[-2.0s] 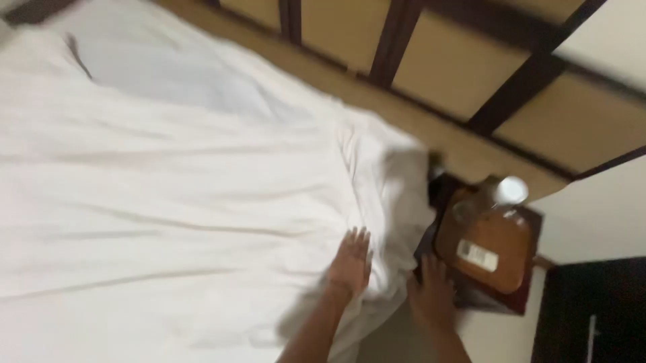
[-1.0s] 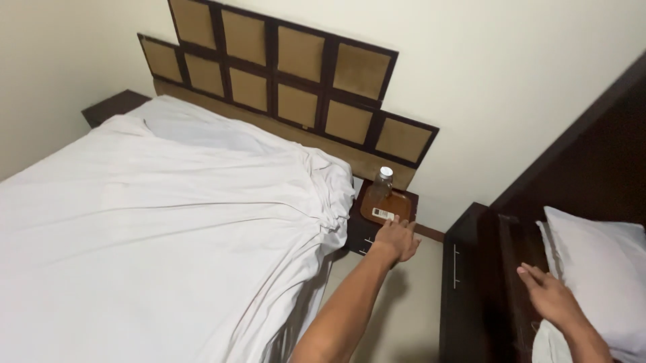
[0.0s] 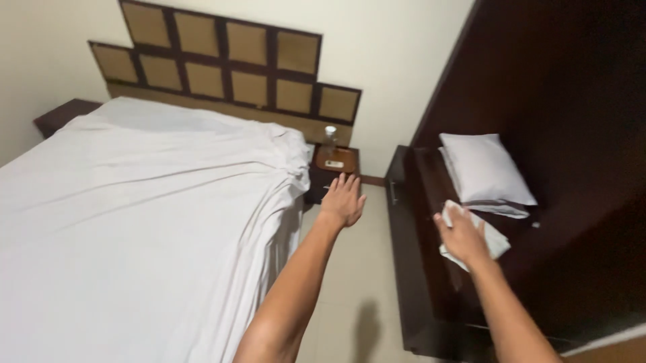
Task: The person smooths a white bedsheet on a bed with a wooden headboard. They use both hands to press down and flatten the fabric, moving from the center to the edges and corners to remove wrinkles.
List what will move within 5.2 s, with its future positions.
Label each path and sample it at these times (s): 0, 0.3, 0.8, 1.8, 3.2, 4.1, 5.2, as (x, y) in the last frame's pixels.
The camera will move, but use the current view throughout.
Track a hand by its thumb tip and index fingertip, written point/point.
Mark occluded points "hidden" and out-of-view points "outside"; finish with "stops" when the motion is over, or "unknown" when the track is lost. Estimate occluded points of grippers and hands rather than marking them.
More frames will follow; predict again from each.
left hand: (364, 197)/(356, 177) (376, 224)/(367, 202) (380, 228)/(374, 205) (220, 233)/(219, 207) outside/(10, 202) outside outside
right hand: (439, 212)/(450, 201) (458, 248)/(471, 233) (455, 251)/(468, 239) (289, 261)/(317, 242) (102, 256)/(148, 242) outside outside

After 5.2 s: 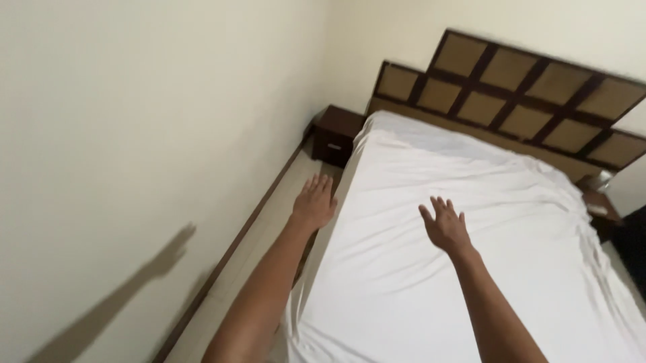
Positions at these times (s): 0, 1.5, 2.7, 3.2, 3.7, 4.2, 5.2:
white top bedsheet: (444, 267) (444, 267) (444, 267) (409, 160) (412, 165) stops
left hand: (336, 198)/(327, 177) (300, 105)/(298, 96) (363, 123)/(363, 118) (387, 138)/(388, 134) stops
right hand: (418, 210)/(431, 199) (352, 116)/(365, 110) (381, 121)/(390, 123) (387, 139)/(395, 137) (388, 141)/(392, 139) (389, 141)/(394, 139) (391, 136)/(395, 134)

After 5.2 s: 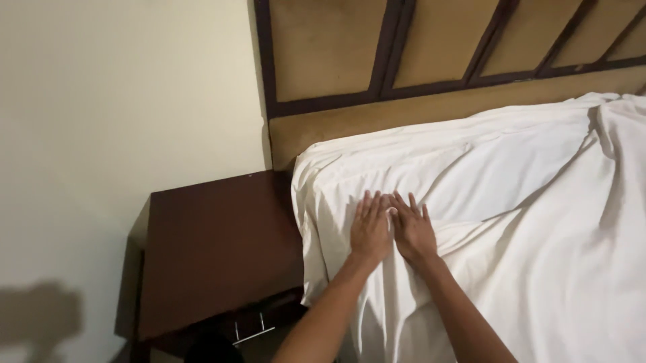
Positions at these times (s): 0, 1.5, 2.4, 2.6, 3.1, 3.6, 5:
white top bedsheet: (535, 282) (560, 268) (624, 275) (632, 281) (632, 279) (613, 254) (544, 240)
left hand: (389, 215)/(384, 196) (436, 240)/(427, 213) (478, 269)/(486, 243) (504, 321)/(512, 294) (516, 310)/(521, 270) (459, 251)/(452, 226) (410, 183)/(401, 169)
right hand: (392, 211)/(391, 195) (450, 231)/(463, 213) (519, 258)/(527, 235) (536, 309)/(547, 283) (526, 297)/(539, 269) (471, 254)/(475, 231) (445, 189)/(453, 173)

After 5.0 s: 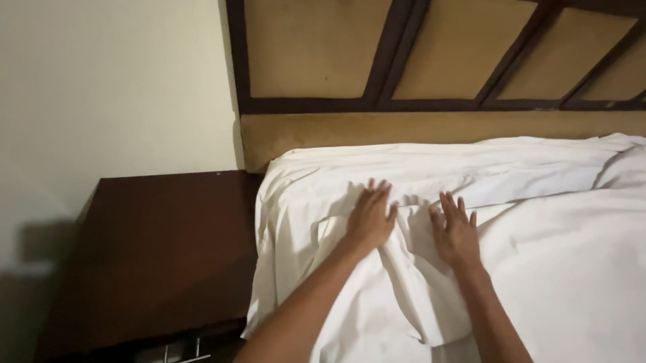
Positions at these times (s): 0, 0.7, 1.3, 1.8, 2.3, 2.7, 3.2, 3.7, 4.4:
white top bedsheet: (535, 287) (577, 299) (633, 331) (575, 307) (572, 309) (564, 312) (570, 327) (568, 309) (524, 256)
left hand: (394, 204)/(385, 187) (462, 270)/(472, 244) (490, 352)/(482, 312) (452, 286)/(445, 253) (434, 245)/(433, 226) (430, 256)/(425, 250) (426, 294)/(427, 271) (426, 271)/(426, 254) (385, 185)/(381, 175)
right hand: (431, 215)/(443, 197) (504, 253)/(506, 227) (512, 327)/(513, 301) (453, 274)/(458, 248) (449, 239)/(444, 217) (445, 247)/(442, 225) (441, 293)/(434, 265) (441, 267)/(434, 246) (407, 184)/(401, 174)

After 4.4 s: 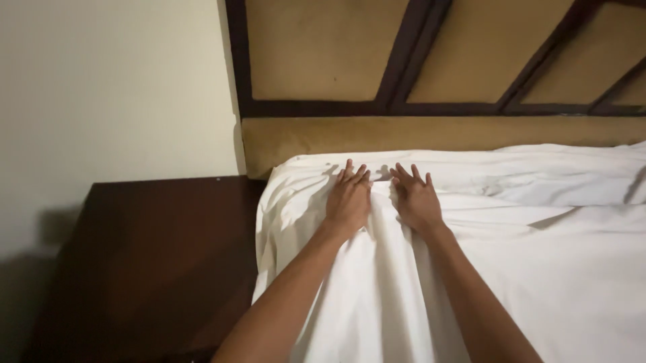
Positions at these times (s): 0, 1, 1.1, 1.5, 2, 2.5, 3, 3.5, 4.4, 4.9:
white top bedsheet: (525, 282) (515, 286) (525, 282) (576, 352) outside (554, 354) (503, 312) (460, 238) (462, 285) (441, 274)
left hand: (369, 186)/(366, 173) (384, 209)/(383, 189) (389, 210)/(389, 189) (414, 301)/(421, 269) (391, 357)/(389, 326) (378, 271)/(380, 239) (354, 216)/(354, 199) (320, 170)/(314, 158) (304, 235)/(306, 216) (267, 227)/(270, 207)
right hand: (396, 185)/(391, 173) (414, 212)/(414, 193) (421, 213)/(421, 191) (468, 297)/(461, 263) (450, 322)/(448, 307) (392, 267)/(401, 237) (378, 215)/(378, 198) (350, 165)/(350, 157) (319, 238)/(325, 216) (287, 227)/(292, 206)

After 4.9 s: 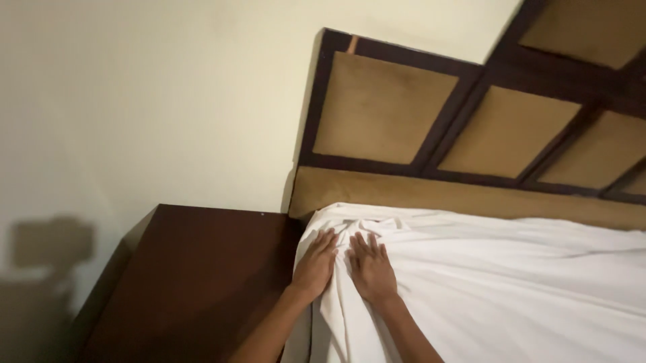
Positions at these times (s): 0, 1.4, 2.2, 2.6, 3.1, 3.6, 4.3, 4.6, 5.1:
white top bedsheet: (479, 297) (462, 277) (487, 308) (532, 333) (522, 337) (501, 320) (475, 294) (516, 327) outside
left hand: (335, 252)/(335, 236) (346, 228)/(336, 212) (365, 255)/(362, 236) (435, 311)/(434, 286) (406, 273)/(402, 243) (384, 273)/(383, 258) (324, 235)/(325, 221) (345, 224)/(336, 204) (398, 299)/(395, 272)
right hand: (352, 253)/(353, 236) (364, 213)/(367, 196) (383, 259)/(384, 242) (456, 320)/(453, 297) (415, 287)/(419, 263) (395, 276)/(395, 258) (330, 226)/(329, 218) (367, 232)/(372, 216) (402, 294)/(414, 274)

